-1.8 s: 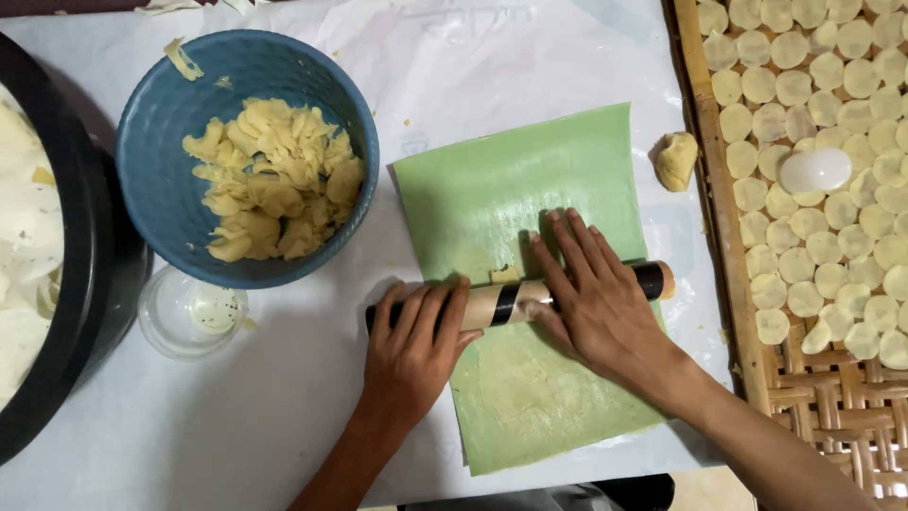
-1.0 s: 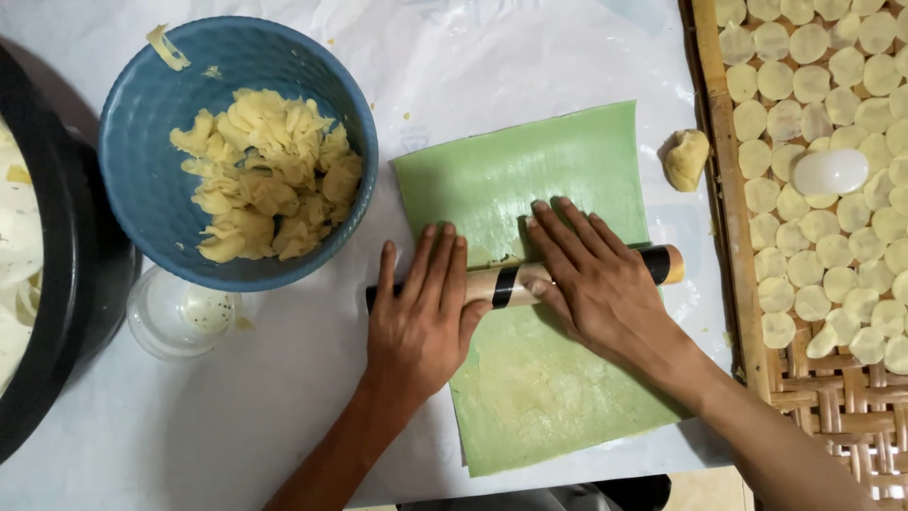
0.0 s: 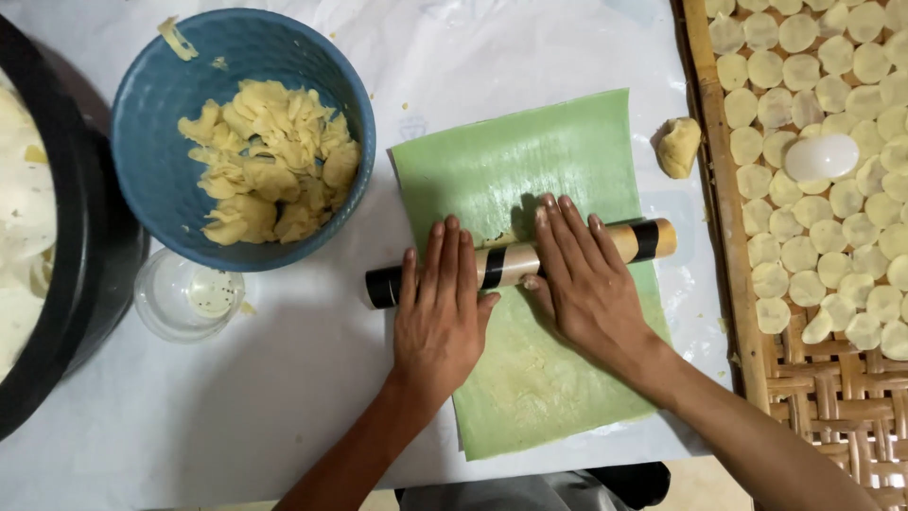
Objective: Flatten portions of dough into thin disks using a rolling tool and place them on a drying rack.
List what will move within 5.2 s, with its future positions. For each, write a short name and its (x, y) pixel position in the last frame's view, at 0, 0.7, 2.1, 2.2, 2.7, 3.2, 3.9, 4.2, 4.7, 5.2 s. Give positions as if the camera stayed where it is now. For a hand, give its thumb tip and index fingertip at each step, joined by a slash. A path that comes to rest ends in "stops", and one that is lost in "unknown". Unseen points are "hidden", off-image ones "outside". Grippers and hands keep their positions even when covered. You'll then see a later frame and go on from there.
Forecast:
black-striped rolling pin: (521, 263) (519, 235) (515, 177) (515, 171) (529, 93) (488, 204) (501, 194) (491, 197) (491, 206) (462, 176)
yellow dough lump: (678, 146) (678, 146) (678, 146) (678, 146) (685, 144) (692, 142) (690, 139) (680, 137) (689, 155) (662, 129)
small dough piece: hidden hidden hidden hidden hidden hidden hidden hidden (688, 233) (612, 239)
left hand: (502, 288)/(469, 232) (507, 225)/(463, 151) (488, 151)/(464, 79) (479, 186)/(471, 151) (488, 159)/(453, 119) (448, 243)/(469, 248) (469, 221)/(489, 235) (454, 226)/(481, 233) (456, 231)/(483, 238) (419, 205)/(455, 220)
right hand: (519, 274)/(534, 210) (517, 194)/(528, 126) (517, 83)/(530, 23) (525, 56)/outside (665, 74)/(656, 49) (678, 162)/(704, 133) (686, 163)/(697, 149) (658, 177)/(703, 129) (692, 205)/(699, 147) (613, 232)/(612, 199)

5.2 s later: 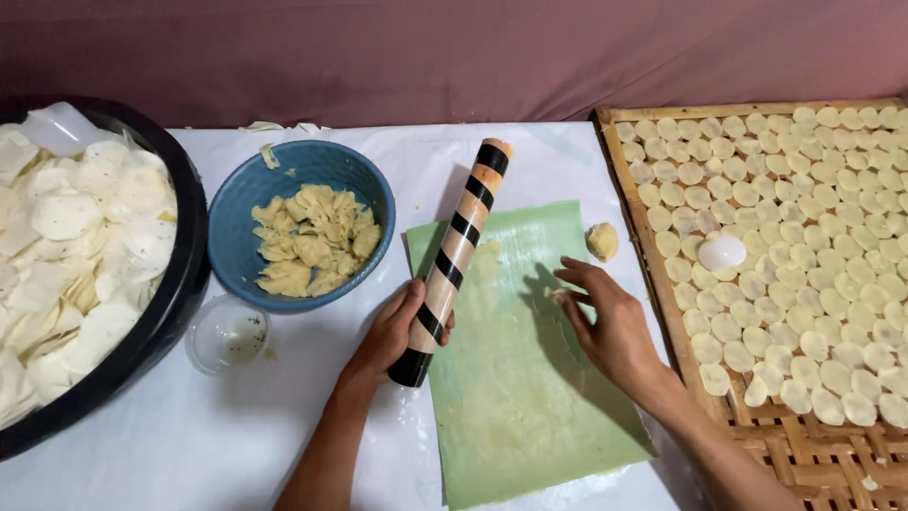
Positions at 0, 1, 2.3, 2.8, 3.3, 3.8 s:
black-striped rolling pin: (453, 260) (458, 246) (502, 327) (500, 332) (503, 352) (503, 336)
small dough piece: (559, 297) (500, 295) hidden (505, 316) stops
left hand: (422, 278)/(448, 293) (429, 279)/(453, 282) (480, 338)/(480, 310) (493, 332)/(479, 281) (503, 378)/(477, 309) (480, 340)/(478, 317)
right hand: (562, 296)/(558, 273) (520, 327)/(496, 308) (533, 345)/(537, 299) (529, 340)/(535, 293) (524, 378)/(539, 319) (532, 356)/(536, 307)

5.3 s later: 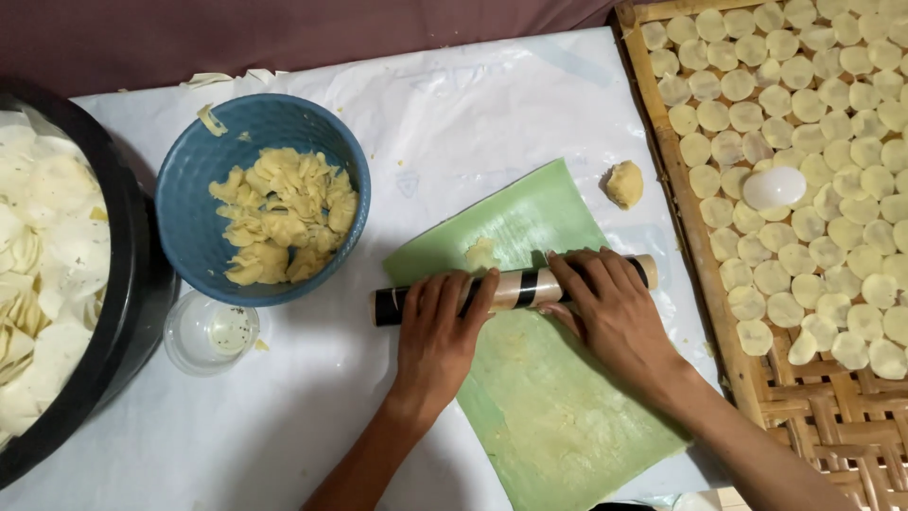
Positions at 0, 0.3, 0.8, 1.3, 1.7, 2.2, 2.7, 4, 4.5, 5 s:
black-striped rolling pin: (515, 290) (507, 274) (512, 301) (492, 257) (490, 229) (495, 306) (482, 269) (482, 250) (483, 259) (487, 268)
left hand: (495, 308)/(496, 273) (505, 283)/(475, 231) (479, 319)/(481, 282) (474, 283)/(459, 235) (467, 200)/(433, 149) (468, 324)/(474, 296) (456, 289)/(456, 257) (477, 243)/(442, 195) (485, 263)/(442, 210) (492, 270)/(451, 218)
right hand: (539, 303)/(549, 257) (536, 272)/(538, 222) (548, 313)/(543, 257) (520, 259)/(512, 201) (499, 184)/(492, 133) (527, 285)/(535, 216) (524, 251)/(520, 199) (509, 207)/(507, 160) (511, 223)/(509, 171) (521, 253)/(516, 196)

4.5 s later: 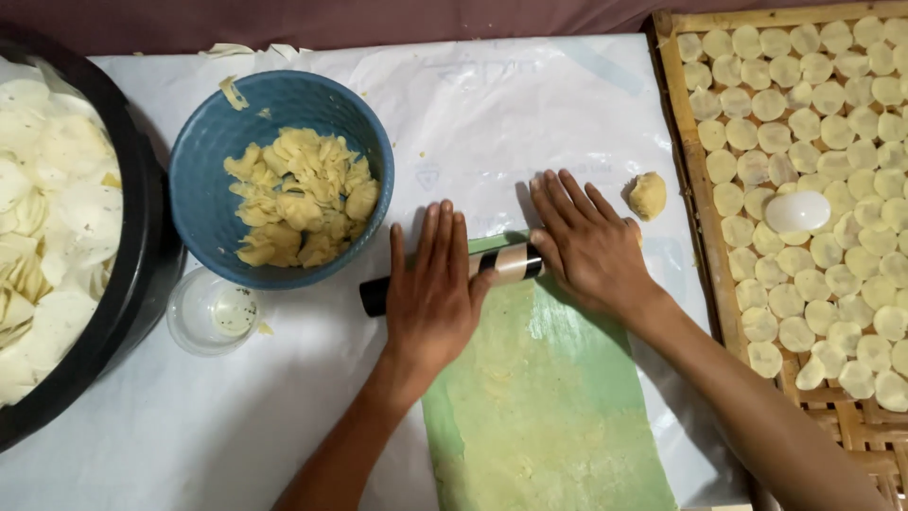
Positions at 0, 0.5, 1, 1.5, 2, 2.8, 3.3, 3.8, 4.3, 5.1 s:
black-striped rolling pin: (498, 265) (502, 274) (515, 293) (522, 274) (519, 275) (523, 270) (520, 273) (521, 274) (530, 260) (449, 291)
yellow dough lump: (647, 194) (647, 194) (647, 194) (647, 194) (643, 180) (639, 163) (650, 159) (653, 152) (693, 146) (697, 183)
left hand: (500, 269)/(462, 214) (508, 276)/(470, 223) (518, 282)/(478, 228) (526, 239)/(483, 180) (501, 230)/(460, 186) (503, 233)/(465, 191) (502, 233)/(465, 194) (503, 230)/(465, 190) (500, 214)/(466, 175) (427, 325)/(401, 290)
right hand: (529, 233)/(530, 183) (537, 262)/(536, 206) (534, 263)/(537, 202) (535, 224)/(545, 172) (652, 183)/(672, 156) (652, 180)/(659, 165) (668, 184)/(671, 144) (663, 176)/(658, 170) (694, 199)/(703, 136) (729, 193)/(718, 181)

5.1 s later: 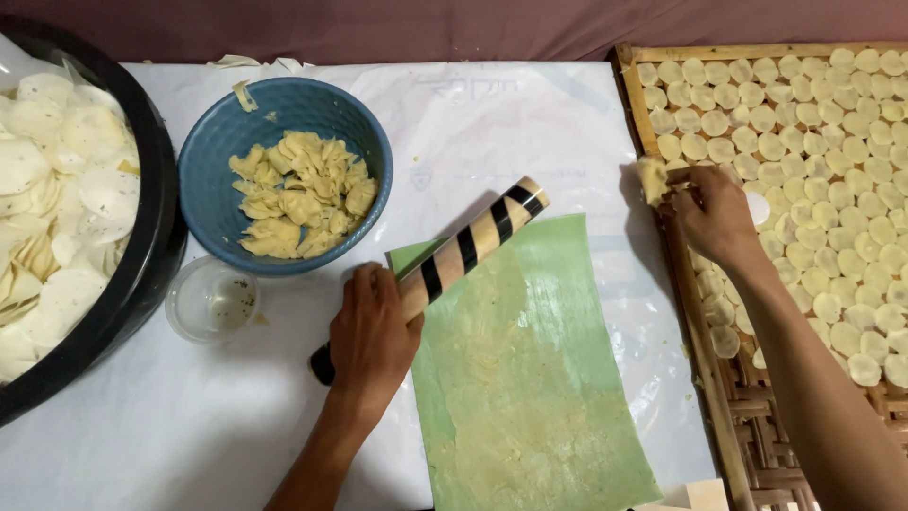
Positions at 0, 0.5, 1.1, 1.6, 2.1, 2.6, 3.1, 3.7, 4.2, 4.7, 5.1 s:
black-striped rolling pin: (433, 278) (428, 284) (433, 287) (456, 275) (450, 191) (464, 183) (469, 182) (455, 339) (468, 346) (469, 332) (475, 367)
yellow dough lump: (653, 179) (653, 191) (656, 188) (621, 174) stops
small dough piece: hidden hidden hidden (609, 268) (543, 276) (484, 345) (479, 350) (482, 353) (476, 347) (471, 340) (471, 340)
left hand: (411, 312)/(387, 276) (421, 325)/(394, 318) (429, 322)/(400, 316) (437, 334)/(415, 321) (456, 259)/(435, 254) (462, 226)/(447, 206) (467, 223)/(453, 202) (463, 368)/(432, 337) (453, 354)/(460, 326) (472, 330)/(453, 284) (471, 398)/(455, 348)
right hand: (681, 191)/(671, 183) (683, 205)/(668, 191) (683, 197)/(700, 169) (612, 265)/(608, 239) (549, 285)/(560, 279) (496, 354)/(488, 350) (503, 381)/(479, 351) (507, 386)/(484, 350) (527, 376)/(515, 345) (498, 319)/(500, 263) (510, 381)/(518, 320)

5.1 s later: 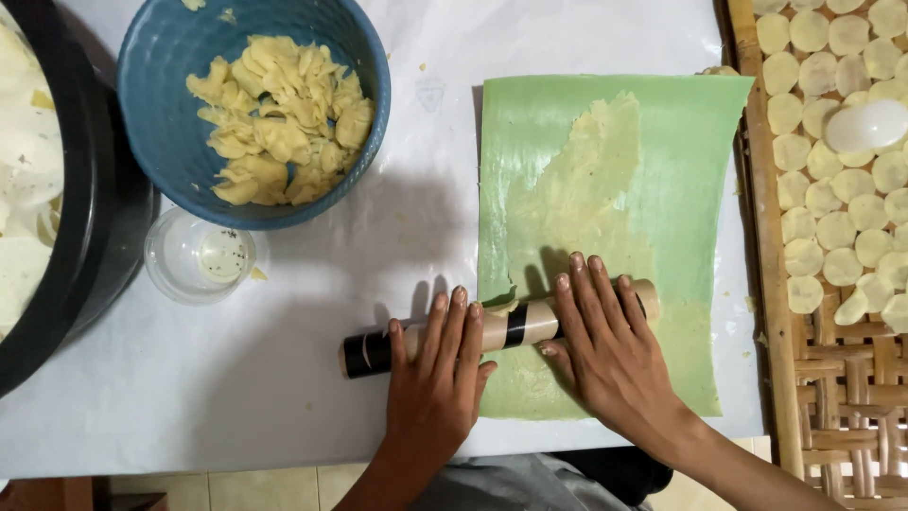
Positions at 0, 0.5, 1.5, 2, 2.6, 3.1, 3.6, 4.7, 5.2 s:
black-striped rolling pin: (499, 328) (481, 262) (518, 306) (517, 287) (523, 290) (526, 278) (533, 269) (511, 198) (512, 212)
yellow dough lump: (719, 71) (719, 71) (719, 71) (719, 71) (719, 71) (719, 71) (719, 71) hidden (759, 102)
left hand: (493, 358)/(477, 307) (495, 279)/(463, 215) (512, 301)/(469, 236) (510, 258)/(474, 190) (524, 285)/(474, 214) (515, 284)/(475, 225) (524, 273)/(481, 208) (489, 206)/(434, 168) (465, 190)/(433, 189)
right hand: (541, 345)/(557, 277) (532, 191)/(556, 122) (529, 310)/(546, 232) (515, 272)/(531, 192) (520, 280)/(537, 201) (523, 301)/(539, 233) (521, 295)/(551, 212) (749, 105)/(739, 57) (749, 136)/(743, 69)

